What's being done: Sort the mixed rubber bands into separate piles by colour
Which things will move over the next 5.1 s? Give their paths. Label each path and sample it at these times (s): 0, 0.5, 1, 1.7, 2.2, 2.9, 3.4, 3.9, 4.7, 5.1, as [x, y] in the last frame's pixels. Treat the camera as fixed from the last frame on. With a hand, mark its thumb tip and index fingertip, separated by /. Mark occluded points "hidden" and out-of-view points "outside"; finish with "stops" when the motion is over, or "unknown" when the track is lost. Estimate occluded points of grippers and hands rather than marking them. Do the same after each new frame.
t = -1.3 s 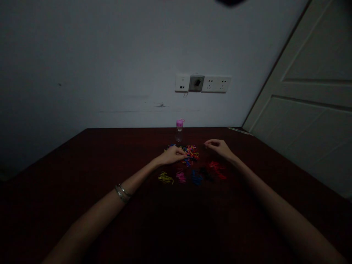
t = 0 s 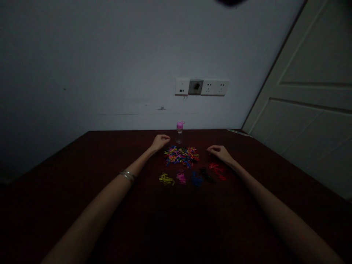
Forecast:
yellow rubber band: hidden hidden hidden hidden hidden hidden hidden [174, 151] [186, 150] [192, 152]
red rubber band: hidden [198, 154] [195, 156] [210, 156] hidden hidden hidden hidden hidden hidden
left hand: [171, 140]/[171, 140] [162, 141]/[162, 141] [161, 141]/[162, 142] [162, 142]/[163, 142] [173, 155]/[171, 156] [168, 156]/[169, 156] [173, 152]/[173, 153] [175, 150]/[174, 151] [184, 150]/[184, 152] [181, 148]/[181, 150]
right hand: [209, 150]/[207, 151] [201, 157]/[198, 154] [201, 160]/[195, 156] [217, 158]/[209, 155] [202, 160]/[196, 158] [200, 158]/[195, 157] [196, 158]/[192, 158] [193, 158]/[191, 158] [188, 152]/[186, 154] [193, 153]/[192, 154]

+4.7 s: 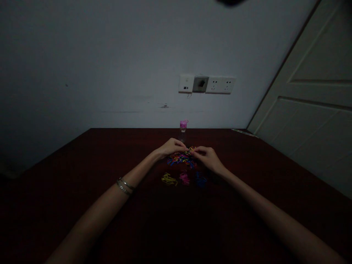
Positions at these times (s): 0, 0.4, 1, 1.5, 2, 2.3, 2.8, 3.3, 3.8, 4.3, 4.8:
yellow rubber band: [190, 150] [196, 152] [167, 189] stops
pink rubber band: hidden hidden hidden [189, 153] [189, 154] [188, 165] hidden hidden hidden hidden hidden
black rubber band: hidden hidden hidden hidden hidden hidden hidden hidden hidden [169, 156] [177, 160]
left hand: [188, 150]/[188, 152] [185, 148]/[185, 150] [182, 146]/[182, 148] [188, 152]/[188, 154] [189, 153]/[189, 155] [180, 146]/[179, 147] [167, 153]/[168, 153] [168, 158]/[169, 158] [167, 160]/[169, 160] [167, 156]/[169, 157] [176, 161]/[175, 162]
right hand: [192, 152]/[190, 154] [197, 153]/[196, 155] [178, 177]/[176, 174] [192, 154]/[190, 152] [192, 155]/[190, 155] [191, 164]/[190, 164] [193, 163]/[191, 164] [206, 154]/[204, 154] stops

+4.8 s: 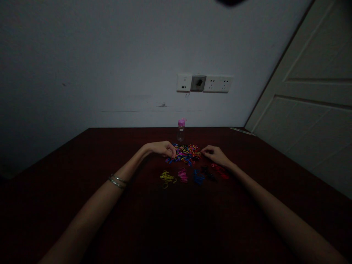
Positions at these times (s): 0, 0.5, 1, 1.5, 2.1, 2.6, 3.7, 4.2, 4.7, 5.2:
black rubber band: [175, 158] [193, 163] [209, 170] hidden hidden hidden hidden hidden hidden hidden
yellow rubber band: hidden hidden hidden hidden hidden hidden hidden hidden [197, 149] [178, 153]
left hand: [174, 158]/[173, 160] [192, 164]/[193, 166] [206, 169]/[208, 170] [189, 144]/[189, 147] [165, 135]/[165, 140] [166, 137]/[166, 141] [165, 138]/[165, 142] [167, 140]/[166, 143] [167, 150]/[168, 151] [166, 151]/[167, 150]
right hand: [205, 153]/[201, 153] [205, 153]/[202, 152] [205, 152]/[202, 152] [205, 153]/[202, 152] [203, 158]/[202, 153] [204, 157]/[200, 154] [212, 146]/[206, 144] [203, 152]/[197, 150] [203, 150]/[197, 149] [184, 155]/[178, 154]

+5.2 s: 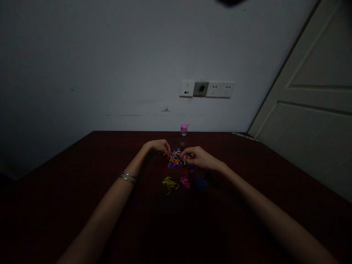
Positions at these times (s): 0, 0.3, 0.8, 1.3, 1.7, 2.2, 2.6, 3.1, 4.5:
yellow rubber band: [181, 158] [164, 177] hidden hidden hidden hidden hidden hidden hidden
pink rubber band: hidden hidden hidden hidden [170, 151] [184, 147] [187, 151] [187, 152] [186, 154]
left hand: [168, 155]/[170, 155] [169, 156]/[170, 155] [168, 156]/[169, 157] [168, 154]/[169, 156] [168, 151]/[170, 153] [182, 147]/[183, 149] [186, 149]/[186, 151] [187, 152]/[187, 154] [185, 154]/[185, 155]
right hand: [187, 160]/[181, 159] [171, 177]/[163, 177] [187, 155]/[181, 155] [200, 149]/[196, 149] [205, 150]/[201, 149] [190, 154]/[187, 148] [189, 152]/[187, 148] [191, 153]/[188, 151] [204, 156]/[200, 155]

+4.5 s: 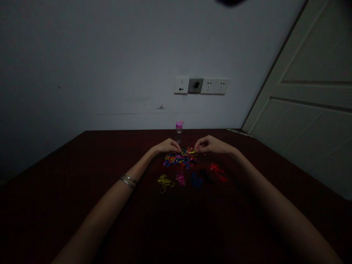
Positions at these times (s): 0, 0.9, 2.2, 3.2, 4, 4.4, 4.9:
pink rubber band: [181, 152] [183, 166] hidden hidden hidden hidden hidden
yellow rubber band: hidden hidden hidden hidden hidden [196, 158] [187, 160]
black rubber band: hidden hidden [194, 158] [204, 164] hidden hidden hidden
left hand: [180, 152]/[181, 153] [182, 161]/[186, 160] [190, 165]/[191, 167] [179, 154]/[181, 156] [170, 146]/[170, 147] stops
right hand: [199, 153]/[195, 152] [200, 147]/[198, 147] [198, 159]/[194, 159] [207, 164]/[205, 165] [201, 159]/[196, 159] [201, 159]/[198, 160] [191, 161]/[188, 162]

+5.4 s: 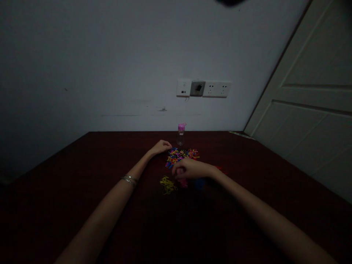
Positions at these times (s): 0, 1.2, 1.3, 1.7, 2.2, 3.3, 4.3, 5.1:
blue rubber band: hidden [169, 145] [173, 146] [199, 166] hidden hidden hidden hidden
left hand: [172, 148]/[172, 149] [169, 145]/[169, 145] [173, 145]/[173, 146] [198, 164]/[198, 166] [198, 158]/[199, 160] [172, 143]/[174, 146] [180, 156]/[182, 156] [182, 153]/[183, 153]
right hand: [179, 178]/[174, 178] [206, 152]/[203, 152] [205, 152]/[203, 152] [206, 152]/[203, 152] [206, 154]/[203, 155] [203, 154]/[202, 155] [214, 159]/[209, 160] [214, 160]/[209, 161]

